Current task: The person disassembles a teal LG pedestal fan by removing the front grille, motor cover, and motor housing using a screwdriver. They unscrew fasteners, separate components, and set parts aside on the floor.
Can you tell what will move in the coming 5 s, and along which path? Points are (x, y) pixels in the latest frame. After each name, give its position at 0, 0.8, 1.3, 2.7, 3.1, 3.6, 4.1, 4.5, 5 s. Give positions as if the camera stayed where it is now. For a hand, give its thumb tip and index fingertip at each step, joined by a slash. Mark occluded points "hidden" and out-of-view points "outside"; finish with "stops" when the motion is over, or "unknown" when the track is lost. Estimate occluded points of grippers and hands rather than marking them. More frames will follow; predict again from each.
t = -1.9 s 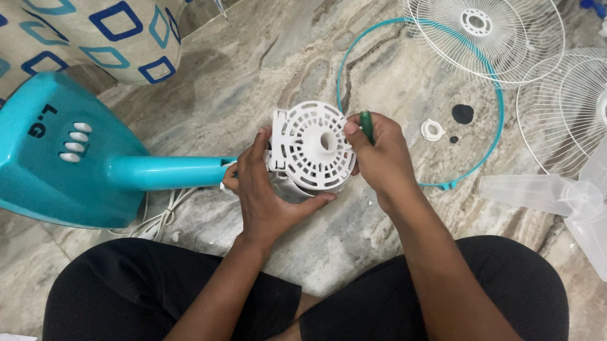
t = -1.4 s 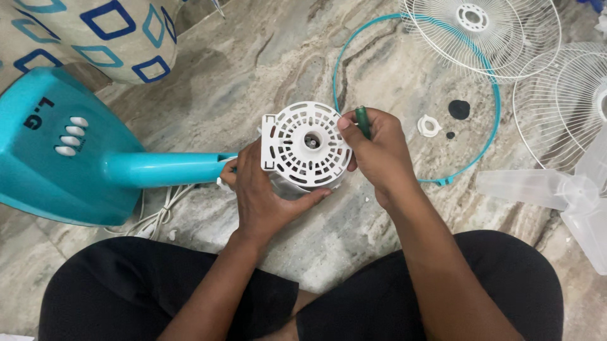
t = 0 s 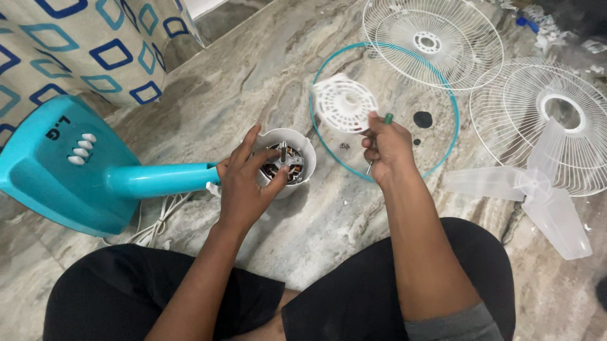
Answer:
green-handled screwdriver: (383, 131) (395, 133) (362, 129) (317, 165) (316, 165) (313, 165) (312, 166) (313, 163) (317, 163)
left hand: (286, 172)/(277, 156) (286, 171)/(272, 140) (288, 175)/(273, 144) (282, 209)/(256, 139) (243, 195)/(232, 136) (247, 190)/(245, 148) (247, 193)/(247, 159) (250, 189)/(245, 154) (247, 191)/(242, 156)
right hand: (370, 114)/(369, 121) (390, 130)/(393, 129) (362, 137)/(364, 130) (290, 191)/(309, 138) (289, 196)/(309, 136) (289, 207)/(306, 136) (289, 207)/(304, 136) stops

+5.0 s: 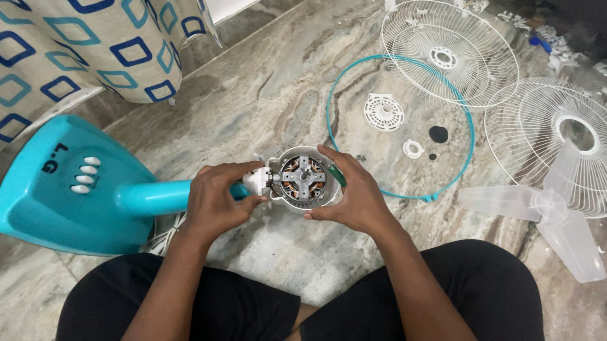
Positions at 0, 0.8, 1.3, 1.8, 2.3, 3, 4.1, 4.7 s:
teal fan body with motor: (138, 199) (137, 201) (135, 202) (134, 203) (125, 204) (116, 207) (108, 204) (107, 204)
white plastic motor housing: (303, 177) (302, 180) (306, 181) (305, 184) (304, 180) (292, 170) (282, 161) (281, 168)
green-handled screwdriver: (338, 176) (343, 183) (344, 187) (344, 181) (347, 179) (344, 177) (337, 181) (336, 180)
left hand: (263, 203)/(261, 167) (263, 204)/(261, 170) (263, 201)/(263, 170) (266, 202)/(265, 175) (263, 196)/(261, 168) (254, 186)/(241, 158) (237, 182)/(224, 151) (237, 179)/(223, 149)
right hand: (309, 220)/(321, 147) (320, 221)/(330, 163) (329, 219)/(337, 176) (319, 229)/(330, 164) (314, 220)/(328, 156) (311, 216)/(331, 153) (307, 204)/(318, 155) (303, 210)/(320, 147)

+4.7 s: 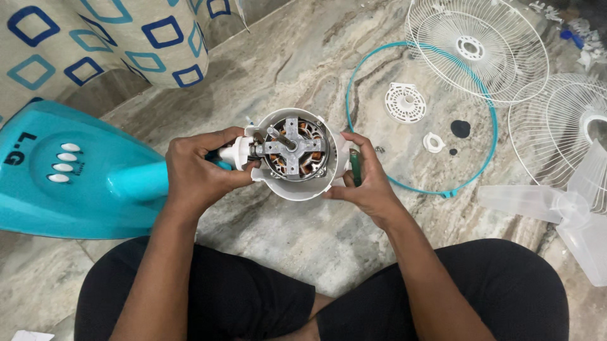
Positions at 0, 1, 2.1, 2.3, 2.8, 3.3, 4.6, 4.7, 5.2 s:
teal fan body with motor: (128, 182) (121, 181) (125, 181) (122, 183) (128, 181) (123, 186) (119, 192) (122, 193) (134, 186)
white plastic motor housing: (300, 154) (295, 148) (299, 153) (297, 153) (300, 157) (307, 177) (359, 146) (365, 151) (379, 137)
green-handled screwdriver: (356, 170) (349, 173) (356, 168) (354, 171) (350, 169) (342, 172) (393, 152) (397, 154) (420, 144)
left hand: (257, 164)/(243, 132) (250, 163)/(240, 134) (248, 167)/(239, 136) (250, 168)/(241, 135) (260, 172)/(252, 139) (251, 171)/(248, 144) (240, 155)/(232, 132) (247, 157)/(238, 134) (266, 158)/(260, 140)
right hand: (320, 198)/(340, 135) (315, 199)/(331, 139) (316, 205)/(334, 147) (313, 201)/(330, 143) (310, 207)/(329, 133) (313, 212)/(328, 152) (360, 188)/(390, 137) (365, 192)/(394, 141) (372, 174)/(413, 128)

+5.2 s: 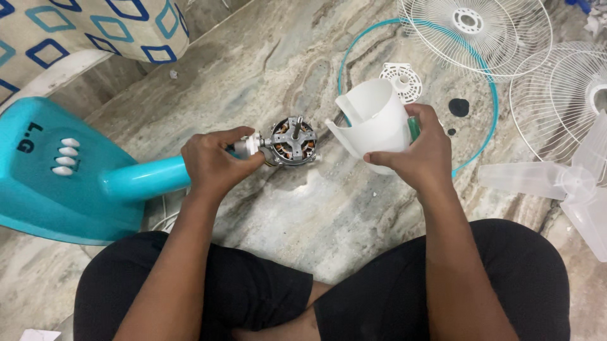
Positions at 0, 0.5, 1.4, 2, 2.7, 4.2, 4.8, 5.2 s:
teal fan body with motor: (123, 182) (131, 184) (137, 185) (142, 182) stops
white plastic motor housing: (372, 123) (364, 120) (364, 114) (374, 105) (391, 85) (455, 109) (464, 112) (464, 112)
green-handled screwdriver: (414, 129) (406, 128) (407, 122) (417, 123) (457, 111) (496, 95) (435, 83) (383, 111)
left hand: (257, 150)/(250, 131) (263, 156)/(257, 138) (276, 185)/(270, 140) (356, 135)/(355, 117) (339, 82)/(342, 93) (395, 107)/(385, 107) (385, 96)/(383, 76) (298, 111)/(301, 100)
right hand: (365, 161)/(406, 113) (360, 158)/(398, 108) (358, 155)/(395, 103) (366, 149)/(406, 89) (412, 99)/(440, 81) (472, 126)/(489, 70) (418, 84)/(417, 86) (371, 97)/(371, 103)

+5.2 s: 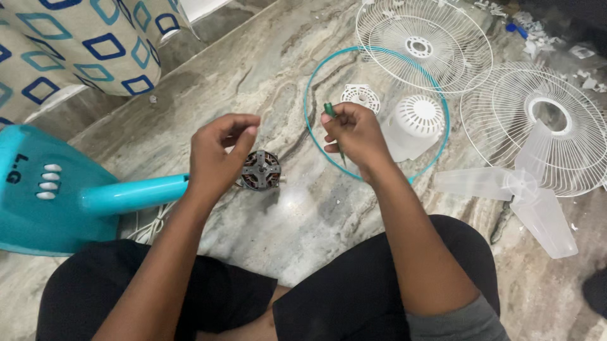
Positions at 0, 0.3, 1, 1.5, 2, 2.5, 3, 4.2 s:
teal fan body with motor: (104, 200) (104, 200) (100, 198) (97, 199) (97, 199) (100, 199) (102, 200) (112, 181)
green-handled screwdriver: (334, 128) (310, 147) (299, 149) (302, 149) (300, 148) (302, 148) (314, 150) (285, 180)
left hand: (253, 130)/(256, 120) (242, 167)/(241, 147) (239, 196)/(230, 131) (233, 199)/(229, 132) (230, 201)/(226, 137) (211, 199)/(214, 152) (217, 197)/(212, 171) (220, 193)/(218, 166)
right hand: (322, 116)/(323, 121) (301, 142)/(307, 143) (292, 143)/(306, 143) (292, 137)/(308, 143) (289, 139)/(306, 147) (290, 139)/(306, 148) (299, 148)/(303, 150) (271, 201)/(270, 153)

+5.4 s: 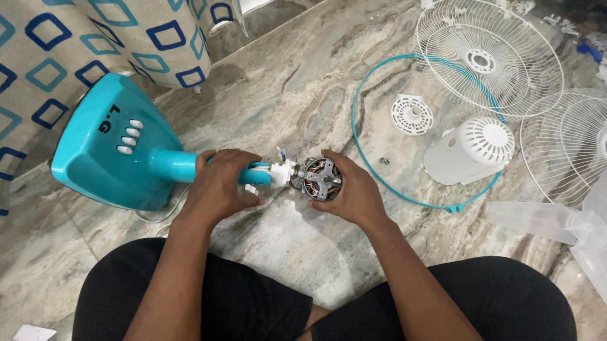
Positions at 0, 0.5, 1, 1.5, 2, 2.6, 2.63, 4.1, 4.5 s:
teal fan body with motor: (169, 165) (171, 166) (173, 167) (177, 169) (182, 173) (180, 174) (180, 175) (182, 179) (181, 180)
green-handled screwdriver: hidden hidden hidden (351, 169) (301, 212) (336, 213) (338, 208) (280, 229) (276, 225)
left hand: (257, 204)/(258, 165) (262, 200)/(262, 164) (262, 203)/(266, 165) (253, 193)/(258, 161) (259, 199)/(266, 170) (260, 194)/(268, 168) (261, 194)/(268, 167) (256, 191)/(268, 162) (259, 190)/(270, 161)
right hand: (312, 208)/(325, 154) (320, 205)/(325, 157) (326, 208)/(327, 159) (325, 205)/(337, 144) (266, 205)/(273, 208) (324, 228)/(344, 220) (325, 225)/(344, 217) (274, 185)/(260, 197) (274, 185)/(268, 200)

